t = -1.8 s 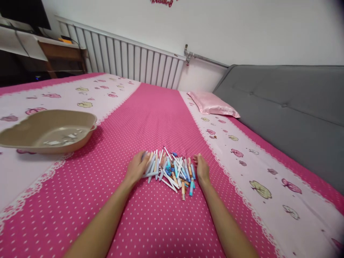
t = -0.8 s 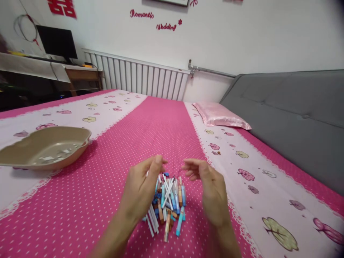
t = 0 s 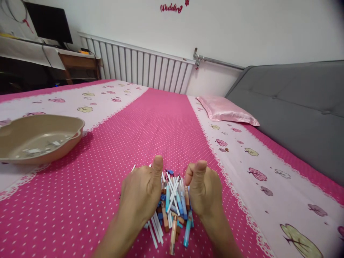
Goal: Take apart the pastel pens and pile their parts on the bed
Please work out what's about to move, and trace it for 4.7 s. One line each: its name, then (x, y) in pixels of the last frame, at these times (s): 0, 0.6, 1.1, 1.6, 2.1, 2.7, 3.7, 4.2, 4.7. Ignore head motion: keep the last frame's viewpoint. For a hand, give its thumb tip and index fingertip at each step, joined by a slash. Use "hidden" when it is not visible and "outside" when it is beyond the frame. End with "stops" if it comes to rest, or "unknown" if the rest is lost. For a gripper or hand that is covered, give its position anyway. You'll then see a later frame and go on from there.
pile of pastel pen parts: (172, 206) (172, 206) (172, 206) (172, 206) (172, 206) (172, 206) (166, 201) (167, 197) (168, 198)
left hand: (159, 158)/(155, 197) (158, 157)/(153, 194) (158, 156)/(153, 192) (156, 163)/(160, 198) (165, 166)/(161, 200) (162, 160)/(157, 196) (167, 182)/(159, 174) (170, 168)/(164, 165) (157, 154)/(159, 166)
right hand: (201, 164)/(187, 188) (195, 160)/(184, 191) (195, 157)/(185, 190) (184, 170)/(174, 199) (191, 168)/(178, 198) (198, 164)/(183, 193) (166, 183)/(170, 169) (169, 161)/(169, 163) (178, 160)/(176, 156)

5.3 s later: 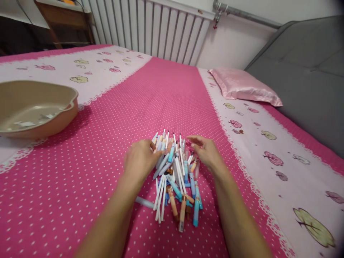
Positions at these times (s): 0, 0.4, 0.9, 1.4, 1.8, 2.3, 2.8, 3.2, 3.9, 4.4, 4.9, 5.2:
peach pen barrel: hidden hidden (159, 145) (159, 146) (160, 145) (160, 138) (163, 132) (164, 134) (183, 141) (159, 131) stops
white pen refill: hidden hidden hidden hidden hidden (187, 132) (199, 127) (200, 127) (199, 129) (165, 119) stops
left hand: (161, 150)/(154, 151) (159, 152)/(152, 148) (161, 153)/(156, 150) (162, 153)/(156, 149) (163, 148)/(159, 146) (159, 140)/(160, 136) (156, 134)/(159, 135) (156, 135)/(160, 136) (180, 150)/(180, 149) (162, 136)/(163, 139) (158, 136)/(159, 140) (159, 136)/(160, 140)
right hand: (192, 144)/(186, 137) (187, 150)/(175, 149) (182, 150)/(174, 151) (181, 151)/(174, 152) (182, 150)/(175, 150) (196, 131)/(198, 130) (214, 123)/(220, 124) (216, 123)/(221, 123) (200, 128)/(203, 126) (180, 139)/(179, 123) (174, 151)/(166, 142) (178, 150)/(171, 150)

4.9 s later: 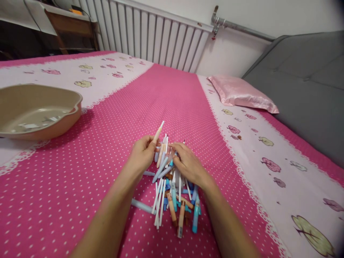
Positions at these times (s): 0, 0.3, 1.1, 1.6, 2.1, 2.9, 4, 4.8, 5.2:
peach pen barrel: (157, 135) (158, 135) (163, 137) (166, 137) (172, 147) (176, 151) (176, 152) (169, 145) (170, 145)
white pen refill: (162, 124) (164, 124) (168, 125) (172, 125) (182, 139) (186, 143) (188, 144) (178, 135) (178, 135)
pale pink pen cap: hidden hidden (174, 146) (190, 138) (207, 132) (197, 132) (206, 131) (186, 150) (182, 145)
left hand: (159, 140)/(160, 144) (160, 141)/(161, 145) (167, 141)/(169, 144) (170, 142)/(171, 146) (173, 153)/(172, 157) (176, 155)/(174, 162) (176, 156)/(175, 165) (169, 150)/(170, 157) (170, 150)/(171, 157)
right hand: (174, 155)/(167, 146) (178, 154)/(172, 154) (177, 148)/(180, 145) (181, 149)/(188, 127) (201, 132)/(212, 125) (192, 136)/(201, 124) (203, 131)/(212, 118) (198, 165)/(197, 162) (198, 173)/(193, 168)

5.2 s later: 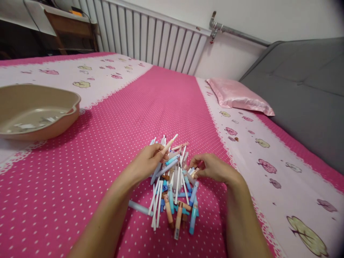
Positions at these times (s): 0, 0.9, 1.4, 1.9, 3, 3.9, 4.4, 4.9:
peach pen barrel: (168, 146) (167, 146) (167, 146) (170, 150) (175, 153) (176, 161) (175, 159) (176, 163)
peach pen cap with brown end: hidden hidden (197, 152) (205, 137) (189, 138) (190, 138) (191, 138) (196, 139)
left hand: (167, 151)/(168, 158) (167, 151)/(168, 158) (167, 151)/(168, 158) (170, 154)/(170, 160) (175, 158)/(175, 165) (183, 160)/(180, 172) (181, 159)/(180, 167) (182, 160)/(187, 170)
right hand: (196, 175)/(191, 170) (203, 143)/(199, 140) (203, 154)/(194, 148) (203, 137)/(204, 133) (188, 139)/(190, 134) (187, 141)/(187, 133) (185, 145)/(185, 138) (188, 146)/(186, 134)

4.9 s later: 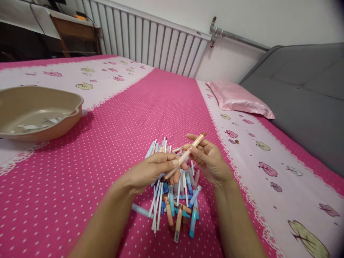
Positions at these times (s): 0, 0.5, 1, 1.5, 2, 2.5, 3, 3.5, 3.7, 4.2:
peach pen barrel: (177, 165) (180, 164) (179, 161) (183, 163) (182, 162) (182, 160) (180, 162) (156, 139) (157, 142) (161, 143)
peach pen cap with brown end: (197, 142) (196, 141) (190, 137) (194, 141) (192, 140) (191, 142) (190, 144) (157, 121) (160, 123) (166, 126)
left hand: (183, 162)/(188, 172) (186, 166)/(185, 171) (186, 162)/(184, 169) (188, 167)/(188, 174) (188, 165)/(188, 175) (189, 172)/(178, 171) (185, 173)/(172, 170) (161, 147)/(157, 146) (163, 148)/(159, 149) (163, 150)/(161, 152)
right hand: (189, 148)/(187, 136) (187, 149)/(186, 137) (192, 146)/(187, 130) (188, 148)/(187, 134) (187, 149)/(184, 136) (185, 151)/(183, 140) (183, 152)/(181, 142) (172, 181)/(169, 181) (171, 183)/(167, 181) (168, 181)/(166, 179)

